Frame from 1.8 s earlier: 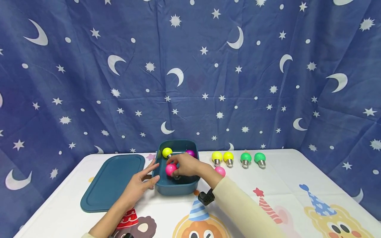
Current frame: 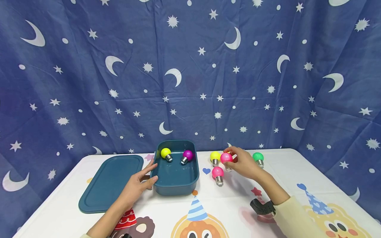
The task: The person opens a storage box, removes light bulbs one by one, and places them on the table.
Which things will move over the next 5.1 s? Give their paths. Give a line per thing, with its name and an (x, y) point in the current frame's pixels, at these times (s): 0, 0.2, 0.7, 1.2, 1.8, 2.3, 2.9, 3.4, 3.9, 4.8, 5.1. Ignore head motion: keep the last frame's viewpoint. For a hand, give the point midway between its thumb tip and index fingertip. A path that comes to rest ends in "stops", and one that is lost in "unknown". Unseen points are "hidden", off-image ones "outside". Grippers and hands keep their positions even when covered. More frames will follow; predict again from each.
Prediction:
pink light bulb: (227, 159) (230, 163) (231, 171) stops
right hand: (224, 159) (227, 162) (228, 170) (228, 171) (228, 171) (230, 171) (230, 170) (229, 161) (205, 151) (179, 151) (178, 152)

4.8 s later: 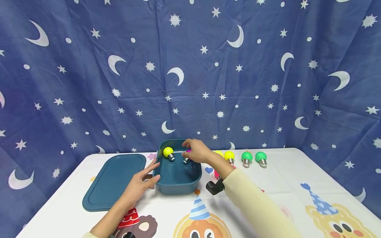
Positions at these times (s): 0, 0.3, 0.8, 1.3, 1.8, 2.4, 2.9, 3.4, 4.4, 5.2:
purple light bulb: (188, 155) (187, 156) (186, 156) (181, 163) (175, 167) (174, 168) (173, 169) (172, 171) (205, 155) (243, 161)
right hand: (181, 151) (180, 151) (183, 151) (178, 153) (172, 162) (171, 168) (170, 169) (168, 173) (201, 156) (239, 160)

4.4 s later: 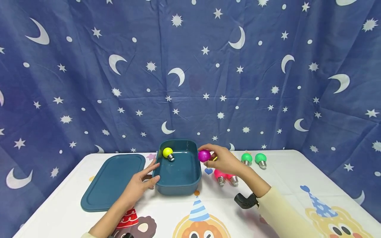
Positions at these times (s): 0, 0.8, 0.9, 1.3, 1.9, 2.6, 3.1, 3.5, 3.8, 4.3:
purple light bulb: (205, 156) (243, 162) (245, 164) (245, 172) (247, 173) stops
right hand: (201, 157) (239, 162) (241, 163) (240, 171) (242, 172) (243, 171) (243, 171) (244, 167) (237, 160) (215, 150)

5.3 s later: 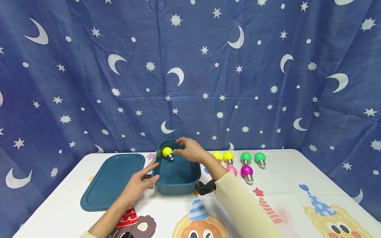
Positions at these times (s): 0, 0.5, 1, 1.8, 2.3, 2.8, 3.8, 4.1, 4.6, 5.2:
yellow light bulb: (168, 153) (168, 153) (168, 153) (168, 154) (166, 156) (168, 160) (170, 164) (170, 159) (182, 149) (195, 146)
right hand: (174, 147) (168, 147) (164, 152) (164, 155) (164, 156) (165, 160) (166, 165) (167, 160) (177, 149) (192, 146)

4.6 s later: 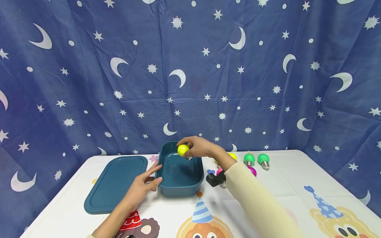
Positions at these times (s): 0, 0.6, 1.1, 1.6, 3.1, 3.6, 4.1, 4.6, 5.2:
yellow light bulb: (184, 151) (198, 147) (211, 149) (233, 153) (268, 171) (269, 173) (269, 174) (270, 175) hidden
right hand: (180, 151) (194, 148) (208, 149) (229, 154) (264, 170) (265, 172) stops

